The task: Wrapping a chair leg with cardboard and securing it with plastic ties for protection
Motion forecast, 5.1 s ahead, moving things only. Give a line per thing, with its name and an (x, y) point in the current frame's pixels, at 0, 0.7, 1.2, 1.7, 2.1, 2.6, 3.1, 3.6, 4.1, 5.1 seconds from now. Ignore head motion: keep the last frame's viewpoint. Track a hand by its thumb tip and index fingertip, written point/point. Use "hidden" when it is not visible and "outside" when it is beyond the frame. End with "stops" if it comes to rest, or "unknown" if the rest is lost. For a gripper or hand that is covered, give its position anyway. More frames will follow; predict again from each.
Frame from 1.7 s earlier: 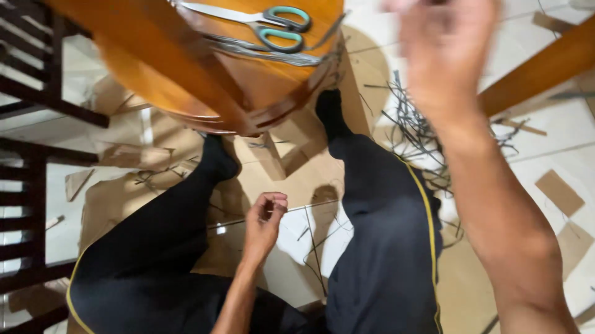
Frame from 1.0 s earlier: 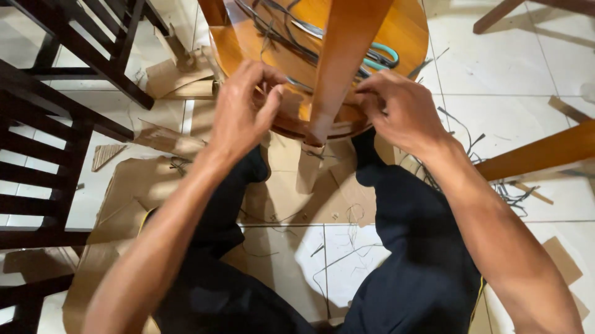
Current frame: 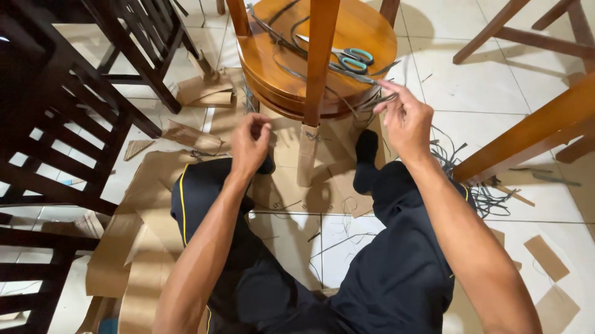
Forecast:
gray plastic tie strip: (383, 95) (399, 139) (416, 180) (341, 167) (340, 178) (333, 178) (320, 169) (332, 168) (324, 165) (296, 160)
left hand: (268, 127)/(269, 122) (197, 237)/(179, 235) (177, 201)/(171, 218) (294, 186)/(287, 173) (317, 162)/(301, 142) (320, 164)/(302, 143) (316, 170)/(304, 152) (315, 168)/(298, 152) (315, 169)/(299, 155) (289, 154)/(294, 152)
right hand: (389, 91)/(379, 81) (398, 147)/(407, 149) (425, 181)/(429, 183) (344, 166)/(352, 169) (345, 178)/(344, 183) (334, 175)/(337, 179) (319, 173)/(318, 173) (335, 165)/(336, 175) (321, 168)/(316, 168) (304, 169)/(316, 160)

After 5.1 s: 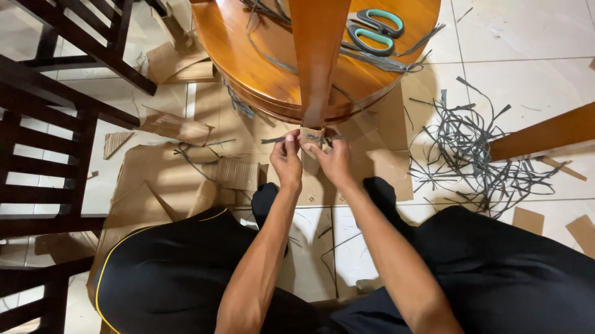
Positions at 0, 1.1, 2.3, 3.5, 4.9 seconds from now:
gray plastic tie strip: (299, 140) (303, 158) (313, 153) (312, 143) (314, 145)
left hand: (290, 136)/(296, 132) (314, 166)/(316, 164) (308, 152)/(313, 159) (276, 139)/(277, 147) (312, 147)/(312, 148)
right hand: (310, 150)/(324, 137) (312, 158)/(304, 149) (314, 157)/(309, 155) (341, 134)/(339, 136) (320, 148)/(316, 150)

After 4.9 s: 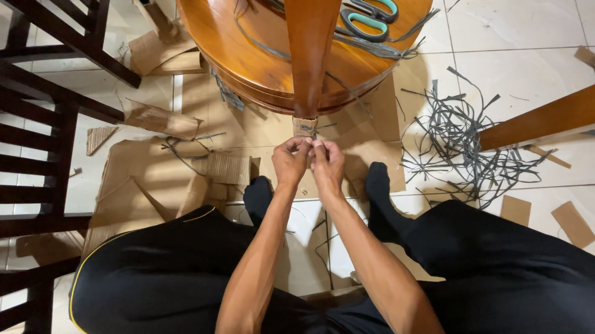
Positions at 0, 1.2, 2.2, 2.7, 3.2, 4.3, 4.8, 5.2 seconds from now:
left hand: (308, 142)/(309, 142) (313, 146)/(310, 141) (309, 144)/(305, 142) (307, 145)/(311, 140) (313, 147)/(310, 144) (294, 144)/(278, 147) (292, 147)/(284, 143) (291, 147)/(284, 144)
right hand: (317, 143)/(313, 145) (318, 142)/(319, 139) (314, 143)/(310, 140) (316, 145)/(312, 140) (316, 141)/(314, 141) (331, 136)/(326, 138) (345, 133)/(337, 138) (343, 143)/(337, 146)

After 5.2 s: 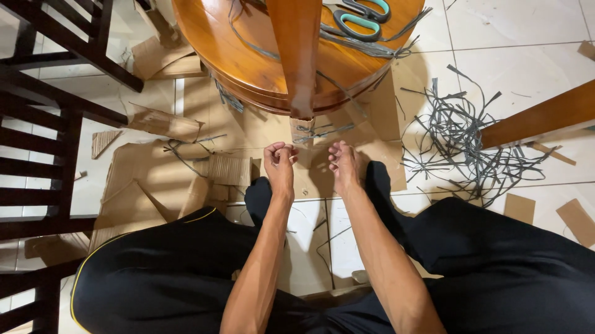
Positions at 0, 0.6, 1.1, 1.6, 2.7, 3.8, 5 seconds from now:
gray plastic tie strip: hidden hidden hidden (465, 177) (321, 152) (322, 139) (289, 149)
left hand: (290, 145)/(283, 143) (290, 152)/(284, 150) (323, 175)/(317, 175) (338, 182)/(333, 179) (324, 150)/(336, 159) (302, 145)/(291, 126) (278, 148)/(282, 147)
right hand: (342, 141)/(336, 145) (347, 153)/(351, 151) (436, 167)/(435, 165) (451, 184)/(454, 183) (329, 190)/(328, 179) (324, 145)/(328, 149) (310, 148)/(316, 146)

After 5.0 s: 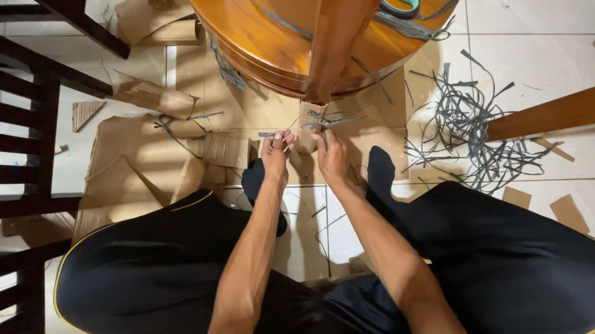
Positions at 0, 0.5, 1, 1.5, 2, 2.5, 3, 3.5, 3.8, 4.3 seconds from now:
gray plastic tie strip: (290, 136) (303, 149) (307, 151) (313, 152) (306, 152) (311, 147) (313, 144) (311, 141) (313, 139) (314, 131)
left hand: (279, 134)/(282, 134) (294, 145)/(299, 142) (299, 153)/(303, 151) (307, 161)/(314, 155) (316, 157)/(321, 155) (303, 146)/(310, 137) (309, 144)/(311, 145) (307, 141)/(302, 143) (311, 140)/(312, 143) (286, 131)/(293, 135)
right hand: (314, 137)/(319, 135) (320, 151)/(311, 139) (322, 145)/(312, 140) (321, 142)/(319, 137) (309, 150)/(303, 139) (314, 146)/(306, 142) (315, 143)/(310, 143) (316, 144)/(313, 141) (317, 142)/(314, 142) (345, 123)/(333, 126)

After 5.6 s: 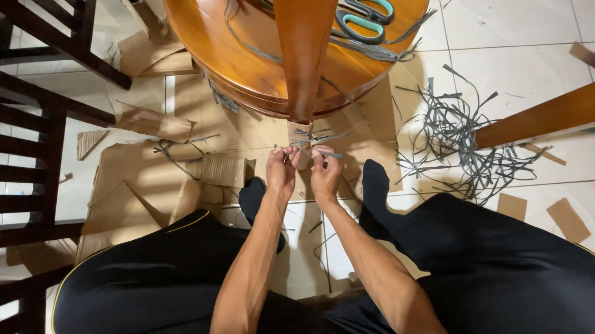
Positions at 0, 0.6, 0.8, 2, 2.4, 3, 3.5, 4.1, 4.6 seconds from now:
left hand: (277, 147)/(282, 149) (278, 150)/(284, 154) (292, 162)/(296, 166) (300, 157)/(303, 156) (302, 158)/(303, 155) (301, 158)/(304, 163) (302, 158)/(302, 155) stops
right hand: (315, 148)/(313, 149) (311, 157)/(306, 155) (310, 156)/(304, 152) (306, 157)/(302, 154) (306, 157)/(306, 154) (306, 157)/(307, 154) (308, 154)/(307, 151) (304, 158)/(303, 149) (308, 151)/(305, 149)

